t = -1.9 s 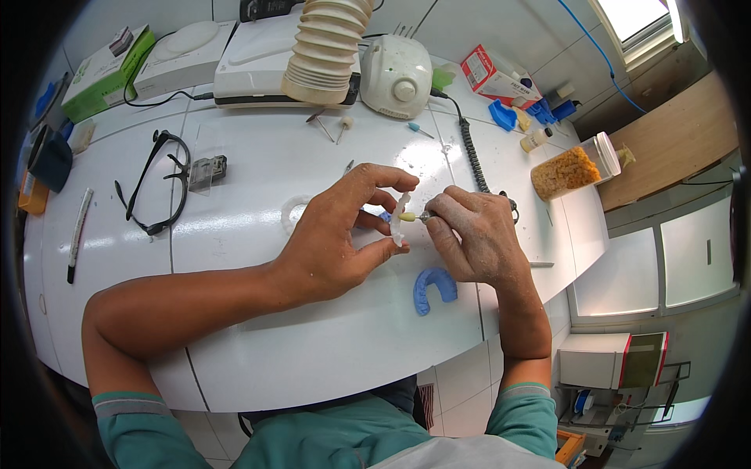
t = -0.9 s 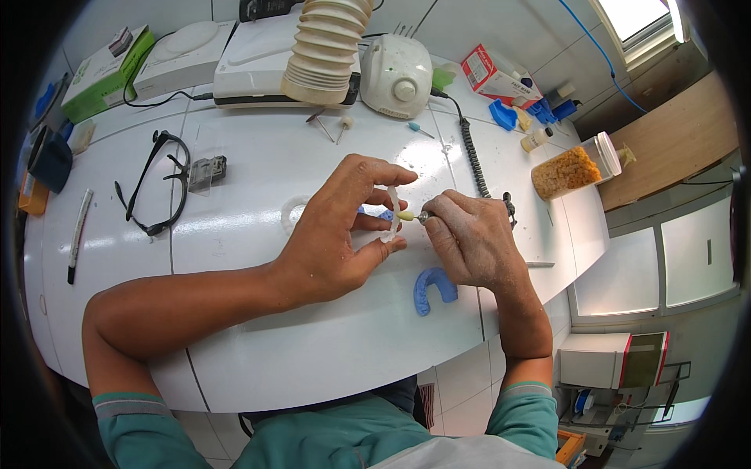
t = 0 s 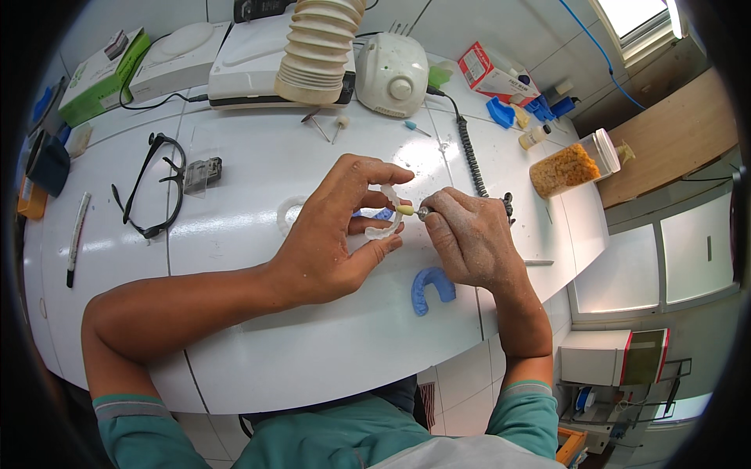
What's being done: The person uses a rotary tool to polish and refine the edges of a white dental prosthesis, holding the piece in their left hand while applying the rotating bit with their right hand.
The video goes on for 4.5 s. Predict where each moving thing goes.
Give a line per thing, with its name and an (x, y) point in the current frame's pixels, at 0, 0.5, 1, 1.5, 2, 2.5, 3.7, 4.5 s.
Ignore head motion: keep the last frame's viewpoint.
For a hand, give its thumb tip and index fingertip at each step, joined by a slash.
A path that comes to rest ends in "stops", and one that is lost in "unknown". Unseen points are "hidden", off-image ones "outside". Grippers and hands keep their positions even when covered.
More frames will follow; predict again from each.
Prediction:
rotary handpiece with yellow bit: (433, 215) (425, 224) (431, 219) (422, 227) (420, 226) (417, 229) (443, 251) (442, 220)
left hand: (395, 242)/(406, 179) (397, 246)/(405, 178) (402, 248)/(403, 175) (404, 247)/(400, 175) (401, 246)/(398, 175) (394, 241)/(401, 176) (377, 227)/(382, 193) (384, 210)/(396, 201)
right hand: (427, 220)/(431, 217) (417, 231)/(424, 227) (426, 221)/(429, 218) (417, 230)/(424, 227) (412, 231)/(422, 227) (409, 233)/(419, 230) (398, 248)/(405, 218) (398, 270)/(437, 226)

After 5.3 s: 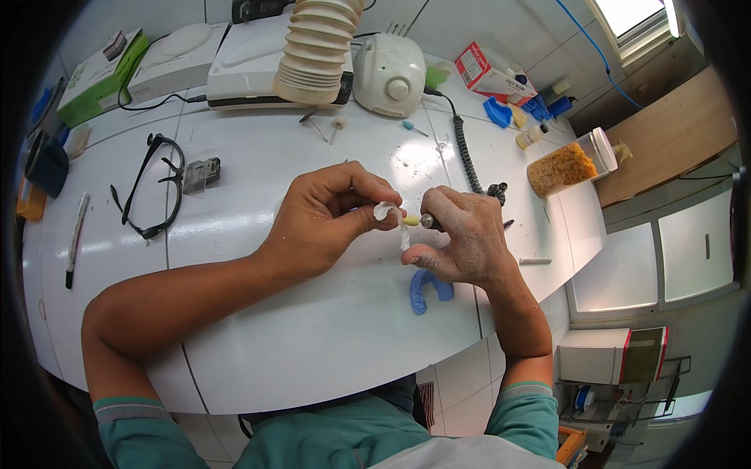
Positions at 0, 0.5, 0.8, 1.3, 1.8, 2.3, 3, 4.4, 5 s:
translucent white dental prosthesis: (401, 222) (403, 222) (401, 220) (403, 216) (403, 214) (403, 213) (402, 214) (417, 232) (415, 216)
rotary handpiece with yellow bit: (432, 220) (433, 224) (434, 225) (439, 221) (445, 223) (445, 219) (445, 219) (477, 248) (464, 208)
left hand: (389, 219)/(393, 203) (383, 216)/(394, 204) (383, 213)/(392, 203) (383, 212)/(391, 202) (389, 214)/(387, 202) (390, 215)/(386, 203) (391, 214)/(386, 204) (407, 242)/(414, 229) (402, 242)/(403, 224)
right hand: (391, 268)/(430, 223) (391, 266)/(431, 227) (392, 261)/(433, 228) (395, 251)/(437, 225) (397, 248)/(443, 225) (395, 244)/(441, 223) (396, 242)/(441, 223) (413, 244)/(432, 223) (401, 248)/(447, 205)

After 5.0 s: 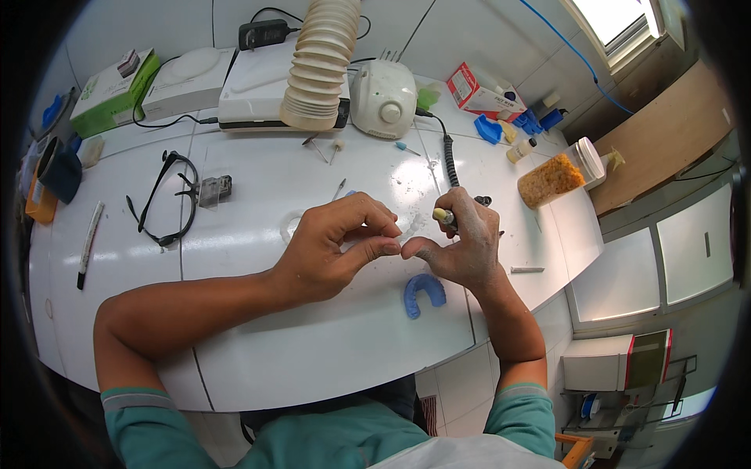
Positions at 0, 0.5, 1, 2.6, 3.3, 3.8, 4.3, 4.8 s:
rotary handpiece with yellow bit: (451, 219) (442, 226) (438, 225) (433, 232) stops
left hand: (394, 251)/(395, 235) (395, 262)/(396, 253) (392, 264)/(394, 256) (400, 269)/(393, 260) stops
right hand: (394, 257)/(435, 217) (394, 266)/(430, 227) (392, 264)/(428, 229) (393, 256)/(426, 239) stops

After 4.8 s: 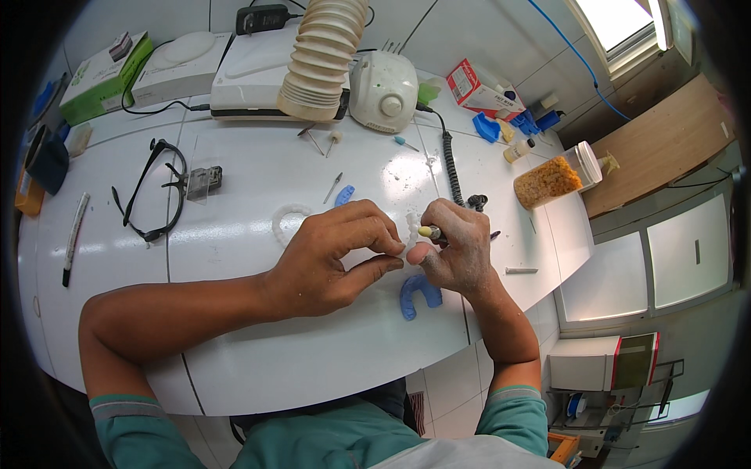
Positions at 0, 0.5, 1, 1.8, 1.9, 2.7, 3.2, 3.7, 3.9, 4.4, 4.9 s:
translucent white dental prosthesis: (412, 232) (412, 232) (412, 232) (412, 234) (409, 231) (398, 227) (397, 227) (401, 225) (403, 226) (407, 232) (403, 227)
rotary handpiece with yellow bit: (438, 234) (437, 232) (437, 231) (435, 237) (437, 234) (422, 229) (421, 232) (437, 228) (458, 243) (458, 253) (453, 246)
left hand: (395, 271)/(394, 260) (396, 271)/(393, 260) (395, 272)/(394, 261) (398, 272)/(393, 262) (399, 265)/(392, 255) (399, 260)/(388, 254) (402, 259)/(385, 257) (399, 256)/(381, 255) (388, 256)/(379, 251) (391, 256)/(391, 250) (387, 254)/(383, 248)
right hand: (394, 258)/(427, 238) (394, 258)/(427, 238) (394, 259)/(428, 237) (393, 262)/(428, 240) (392, 267)/(429, 238) (378, 251)/(416, 234) (380, 252)/(416, 237) (388, 254)/(421, 233) (399, 251)/(421, 226) (414, 243)/(420, 238) (423, 240)/(420, 238)

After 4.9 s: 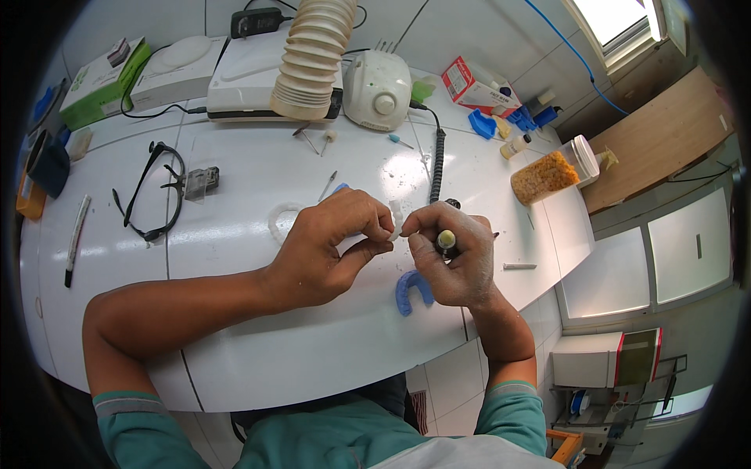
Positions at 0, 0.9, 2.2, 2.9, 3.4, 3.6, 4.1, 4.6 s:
rotary handpiece with yellow bit: (447, 242) (438, 220) (450, 239) (455, 236) (428, 218) (425, 220) stops
left hand: (381, 251)/(376, 244) (387, 248)/(374, 239) (391, 245)/(412, 185) (392, 252)/(409, 190) (393, 249)/(396, 192) (392, 253)/(398, 190) stops
right hand: (416, 236)/(413, 234) (392, 232)/(419, 218) (413, 229)/(412, 225) (418, 230)/(421, 227) (381, 257)/(421, 223) (377, 258)/(417, 225) stops

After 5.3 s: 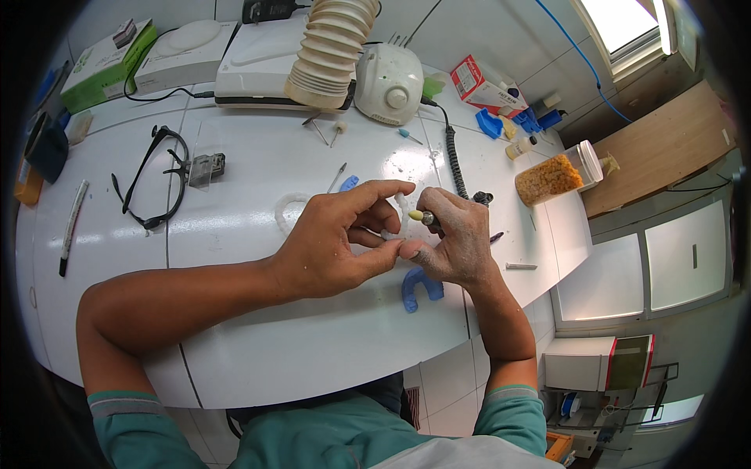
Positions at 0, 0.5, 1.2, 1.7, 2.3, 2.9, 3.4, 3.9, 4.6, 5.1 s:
rotary handpiece with yellow bit: (431, 219) (431, 221) (429, 223) (428, 222) (430, 220) (429, 219) (428, 224) (429, 218) (428, 223) (462, 240)
right hand: (387, 256)/(421, 223) (388, 256)/(421, 224) (388, 257)/(420, 226) (387, 253)/(421, 226) (388, 254)/(421, 223) (389, 254)/(420, 223) (387, 256)/(419, 225) (388, 255)/(420, 223) (387, 257)/(419, 226) (417, 236)/(418, 211)

